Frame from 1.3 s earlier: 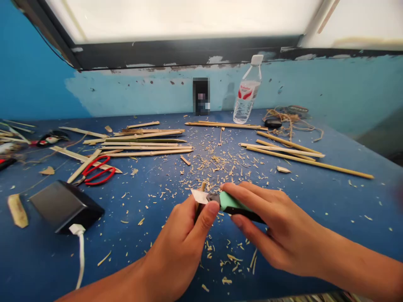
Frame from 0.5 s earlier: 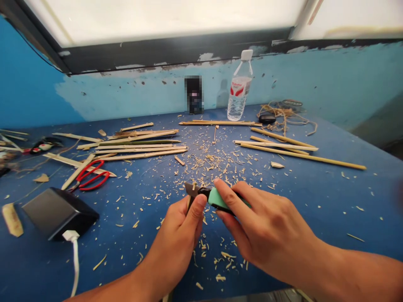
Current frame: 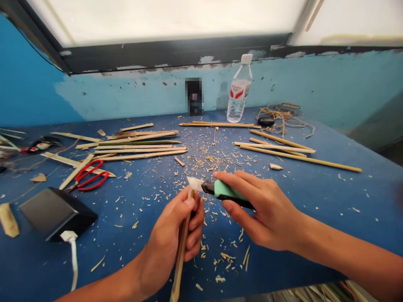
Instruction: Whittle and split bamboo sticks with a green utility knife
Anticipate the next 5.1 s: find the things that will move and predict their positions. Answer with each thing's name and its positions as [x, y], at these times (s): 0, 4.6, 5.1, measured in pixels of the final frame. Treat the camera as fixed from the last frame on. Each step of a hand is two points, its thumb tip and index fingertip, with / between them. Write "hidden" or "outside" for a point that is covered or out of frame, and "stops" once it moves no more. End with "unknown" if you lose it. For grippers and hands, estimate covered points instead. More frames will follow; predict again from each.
green and black utility knife: [225, 191] [355, 186] [298, 189]
flat split bamboo stick: [182, 243] [356, 217] [288, 215]
right hand: [225, 205]/[213, 181] [332, 179]/[319, 172] [270, 184]/[262, 172]

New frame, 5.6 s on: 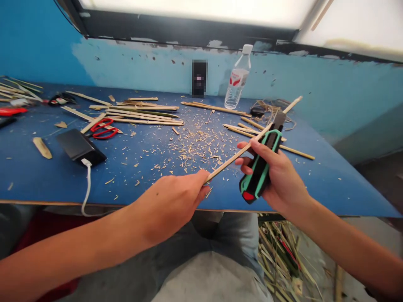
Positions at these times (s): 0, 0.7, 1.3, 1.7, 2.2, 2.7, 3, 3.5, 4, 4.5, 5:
green and black utility knife: [263, 161] [241, 208] [224, 167] [209, 139] [227, 189] [206, 135] [226, 159] [214, 146] [216, 146] [223, 158] [232, 158]
flat split bamboo stick: [238, 154] [204, 204] [192, 172] [186, 141] [190, 196] [185, 135] [190, 163] [189, 147] [190, 142] [195, 159] [202, 164]
pile of bamboo shavings: [194, 149] [194, 149] [195, 150] [194, 137] [196, 140] [192, 131] stops
left hand: [207, 191]/[203, 190] [177, 206]/[172, 215] [175, 174]/[168, 177] [169, 140]/[163, 140] [169, 195]/[162, 200] [169, 135]/[166, 136] [164, 162]/[160, 164] [172, 144]/[168, 146] [180, 138]/[174, 143] [199, 150]/[201, 153] [214, 141]/[216, 157]
right hand: [251, 139]/[246, 145] [254, 205]/[240, 204] [226, 170]/[228, 170] [208, 144]/[211, 144] [231, 191]/[233, 191] [204, 143]/[209, 141] [223, 167]/[225, 168] [214, 151]/[218, 151] [214, 141]/[214, 144] [215, 151]/[216, 154] [226, 149]/[225, 154]

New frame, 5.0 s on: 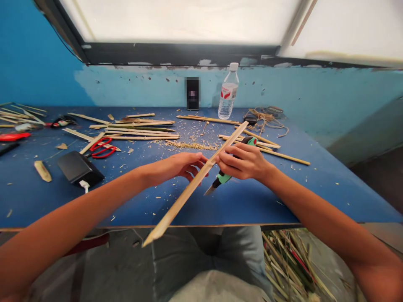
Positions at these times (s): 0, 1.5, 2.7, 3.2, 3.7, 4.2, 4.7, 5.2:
green and black utility knife: [227, 172] [223, 156] [214, 168] [214, 165] [229, 146] [216, 169] [214, 167] [213, 167]
flat split bamboo stick: [198, 180] [195, 188] [194, 174] [193, 171] [191, 191] [195, 177] [193, 174] [190, 170]
left hand: [207, 158]/[211, 173] [208, 164]/[210, 164] [209, 166]/[203, 182] [212, 162]/[199, 177] [205, 160]/[207, 172] [210, 170]/[207, 179] [210, 163]/[201, 179] [210, 160]/[196, 174]
right hand: [221, 163]/[220, 168] [215, 161]/[218, 161] [207, 173]/[213, 170] [205, 169]/[214, 161] [224, 150]/[222, 149] [211, 176]/[209, 170] [208, 172]/[209, 164] [203, 168]/[210, 168]

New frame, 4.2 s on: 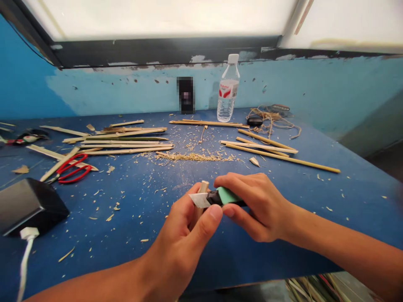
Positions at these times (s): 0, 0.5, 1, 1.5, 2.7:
green and black utility knife: [227, 197] [224, 193] [222, 193] [227, 193] [235, 188]
flat split bamboo stick: [196, 216] [194, 210] [189, 203] [192, 209] [193, 214]
left hand: [220, 205]/[215, 215] [220, 192]/[206, 214] [217, 186]/[197, 205] [216, 192]/[209, 205] [221, 196]/[206, 214]
right hand: [221, 211]/[216, 196] [217, 205]/[215, 187] [208, 197]/[216, 191] [215, 207]/[216, 198] [221, 204]/[224, 192]

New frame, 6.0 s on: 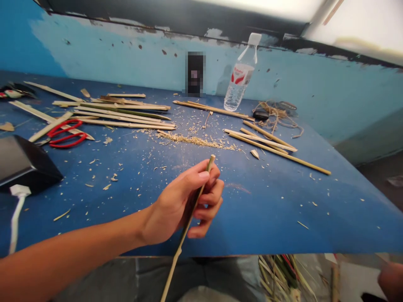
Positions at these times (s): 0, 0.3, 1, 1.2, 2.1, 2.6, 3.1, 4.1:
green and black utility knife: hidden [306, 137] [235, 188] [235, 190] [233, 184] [234, 183] [236, 177] [235, 186]
flat split bamboo stick: [187, 226] [188, 224] [203, 197] [204, 198] [202, 193] [205, 189] [202, 186] hidden
left hand: [217, 172]/[207, 187] [234, 198]/[208, 193] [239, 186]/[220, 195] [245, 189]/[231, 204] [237, 181]/[216, 201] [231, 180]/[219, 201] [231, 174]/[211, 200] unknown

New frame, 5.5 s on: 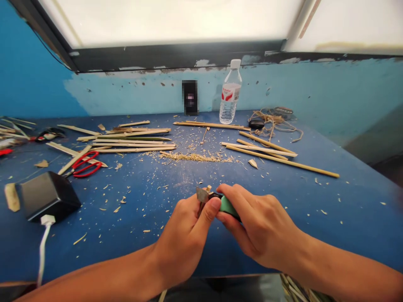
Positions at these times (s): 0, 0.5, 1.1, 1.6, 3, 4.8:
green and black utility knife: [227, 206] [237, 215] [234, 233] [232, 233] [230, 228] [226, 228]
flat split bamboo stick: [200, 210] [196, 250] [206, 251] [205, 251] [193, 249] [195, 253]
left hand: [223, 196]/[209, 224] [229, 227]/[214, 243] [219, 231]/[219, 248] [217, 237]/[219, 240] [225, 237]/[207, 249] [204, 244]/[195, 221]
right hand: [220, 214]/[217, 194] [228, 234]/[217, 209] [226, 255]/[215, 225] [225, 255]/[213, 227] [219, 242]/[214, 216] [218, 248]/[212, 223]

